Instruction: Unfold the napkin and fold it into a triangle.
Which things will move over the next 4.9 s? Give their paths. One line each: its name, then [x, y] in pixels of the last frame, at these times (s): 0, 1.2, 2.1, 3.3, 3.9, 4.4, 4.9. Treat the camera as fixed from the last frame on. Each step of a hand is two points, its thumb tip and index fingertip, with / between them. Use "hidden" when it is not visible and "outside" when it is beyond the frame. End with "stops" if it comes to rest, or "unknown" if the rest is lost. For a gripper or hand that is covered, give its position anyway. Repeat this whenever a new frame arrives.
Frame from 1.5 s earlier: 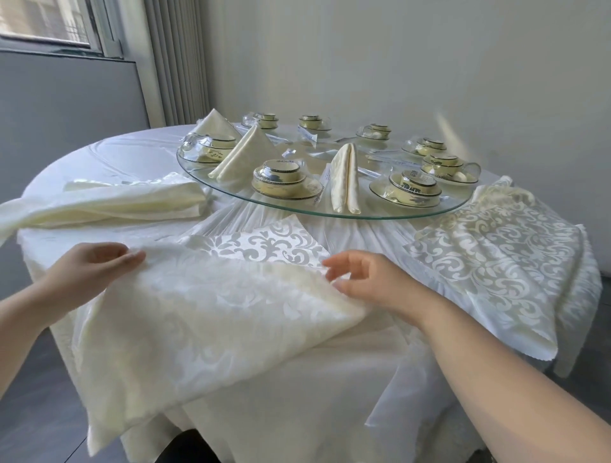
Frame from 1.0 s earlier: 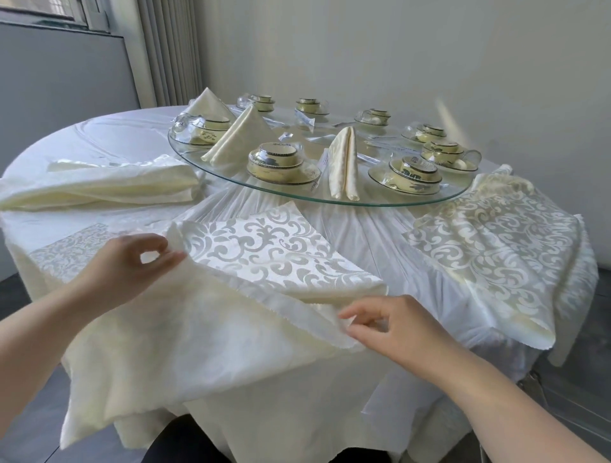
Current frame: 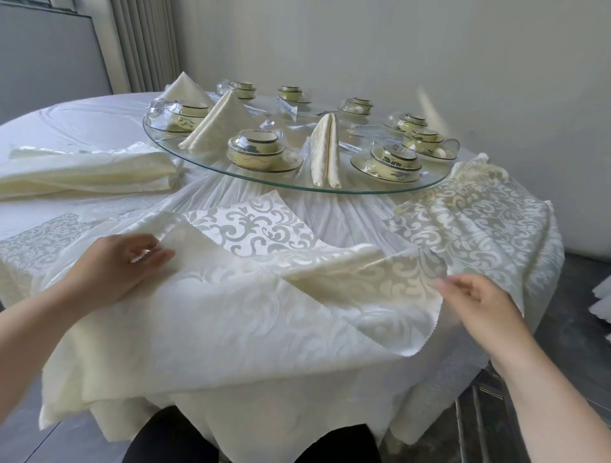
cream patterned cloth napkin: [239, 320] [263, 313] [275, 285] [256, 280] [238, 277] [221, 265] [230, 264]
left hand: [185, 253]/[157, 265] [237, 240]/[232, 245] [254, 225]/[246, 217] [199, 344]/[148, 317] [7, 290]/[16, 291] outside outside/[1, 245]
right hand: [431, 277]/[433, 277] [351, 262]/[359, 263] [322, 222]/[321, 227] [227, 238]/[235, 213] [226, 237]/[232, 214] [225, 237]/[228, 213] [221, 239]/[219, 218]

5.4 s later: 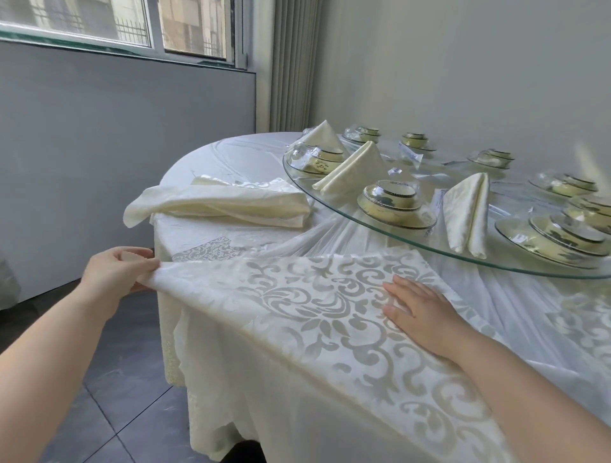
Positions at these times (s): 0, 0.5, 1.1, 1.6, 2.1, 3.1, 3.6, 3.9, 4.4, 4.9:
cream patterned cloth napkin: [358, 320] [377, 337] [386, 341] [407, 348] [412, 361] [384, 356] [358, 343] [363, 344] [366, 340] [371, 341]
left hand: [160, 261]/[157, 253] [389, 292]/[392, 271] [394, 302]/[395, 281] [389, 302]/[384, 295] [387, 299]/[382, 287] [391, 300]/[392, 275] [288, 283]/[279, 258] [277, 253]/[276, 247] [280, 253]/[271, 252] [280, 250]/[268, 251]
right hand: [378, 299]/[375, 272] [407, 297]/[402, 271] outside outside outside [426, 332]/[422, 301] [424, 330]/[425, 299] [426, 331]/[433, 303] [479, 315]/[486, 302] [473, 328]/[492, 338]

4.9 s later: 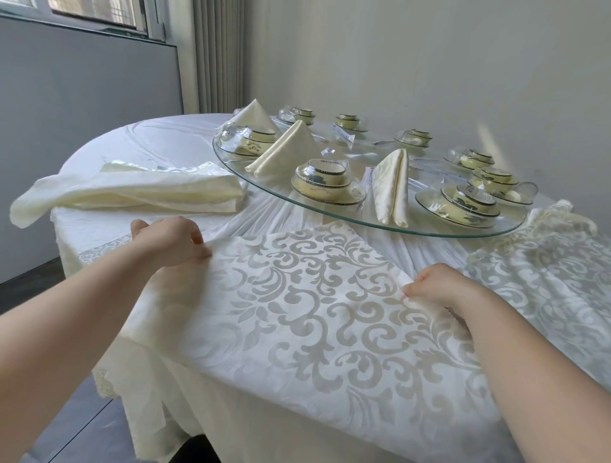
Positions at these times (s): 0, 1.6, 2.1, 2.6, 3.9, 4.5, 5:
cream patterned cloth napkin: [310, 315] [291, 293] [308, 304] [297, 329] [321, 313] [322, 318] [330, 323]
left hand: [211, 236]/[198, 239] [38, 285]/[39, 290] [27, 284]/[18, 289] [10, 236]/[25, 233] [300, 215]/[299, 213] [299, 215]/[296, 220] [314, 205]/[301, 196]
right hand: [398, 290]/[413, 296] [280, 332]/[279, 305] [313, 359]/[309, 373] [321, 378]/[298, 353] [353, 321]/[319, 277] [352, 321]/[318, 280] [343, 322]/[320, 276]

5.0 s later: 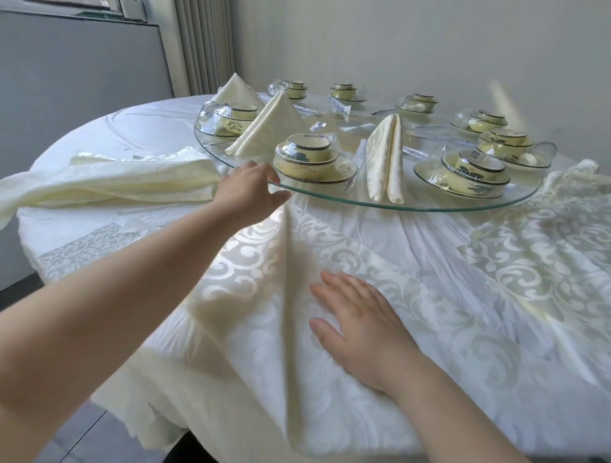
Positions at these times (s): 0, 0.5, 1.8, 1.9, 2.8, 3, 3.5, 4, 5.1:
cream patterned cloth napkin: [305, 320] [309, 327] [302, 309] [288, 295] [278, 290] [271, 285] [279, 288] [270, 279] [273, 279]
left hand: [291, 186]/[278, 176] [298, 435]/[300, 399] [234, 342]/[263, 324] [240, 309]/[263, 289] [277, 341]/[274, 297] [278, 341]/[276, 302] [252, 369]/[289, 274] [261, 380]/[269, 256] [263, 415]/[284, 343]
right hand: [315, 320]/[298, 266] [319, 343]/[323, 337] [364, 193]/[359, 205] [328, 198]/[330, 209] [296, 195]/[306, 182] [270, 279]/[269, 260] [343, 274]/[345, 243] [263, 299]/[255, 266] [258, 302]/[254, 269]

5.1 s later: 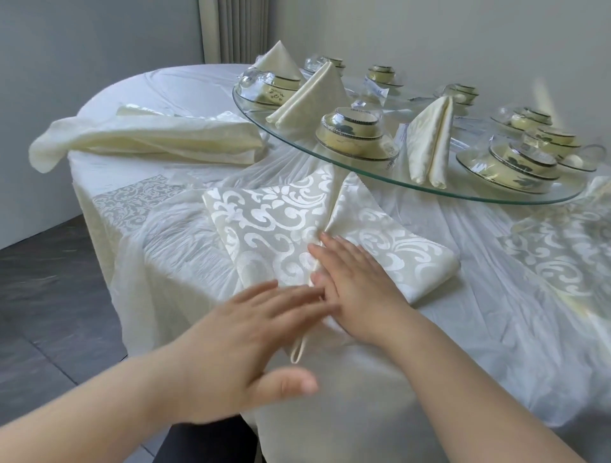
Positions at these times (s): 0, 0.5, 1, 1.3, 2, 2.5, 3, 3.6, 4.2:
cream patterned cloth napkin: [320, 243] [319, 253] [327, 264] [332, 258] [488, 211] [358, 311] [347, 288] [341, 286] [350, 289]
left hand: [325, 357]/[334, 301] [291, 345]/[329, 312] [292, 312]/[312, 294] [275, 308]/[298, 290] unknown
right hand: [308, 262]/[299, 233] [317, 280]/[316, 249] [357, 331]/[334, 312] [377, 324]/[343, 306] unknown

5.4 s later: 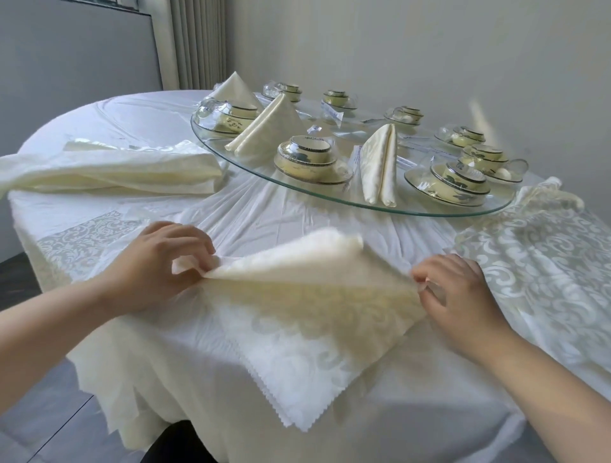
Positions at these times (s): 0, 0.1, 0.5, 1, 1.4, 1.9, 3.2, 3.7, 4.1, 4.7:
cream patterned cloth napkin: [310, 305] [308, 321] [294, 318] [294, 322] [303, 326] [311, 328] [298, 325] [303, 326] [305, 330] [306, 323]
left hand: [209, 273]/[216, 265] [206, 276]/[214, 273] [195, 261]/[209, 255] [301, 254]/[301, 226] [318, 320]/[313, 252] [316, 322]/[316, 252] [184, 242]/[166, 211] [324, 322]/[314, 270] [285, 258]/[294, 246] [255, 275]/[251, 264]
right hand: [420, 284]/[401, 274] [424, 301]/[403, 300] [406, 318]/[395, 310] [367, 283]/[364, 285] [313, 279]/[304, 251] [395, 290]/[394, 260] [279, 276]/[261, 251] [351, 283]/[340, 270] [349, 302]/[348, 278] [352, 293]/[358, 287]

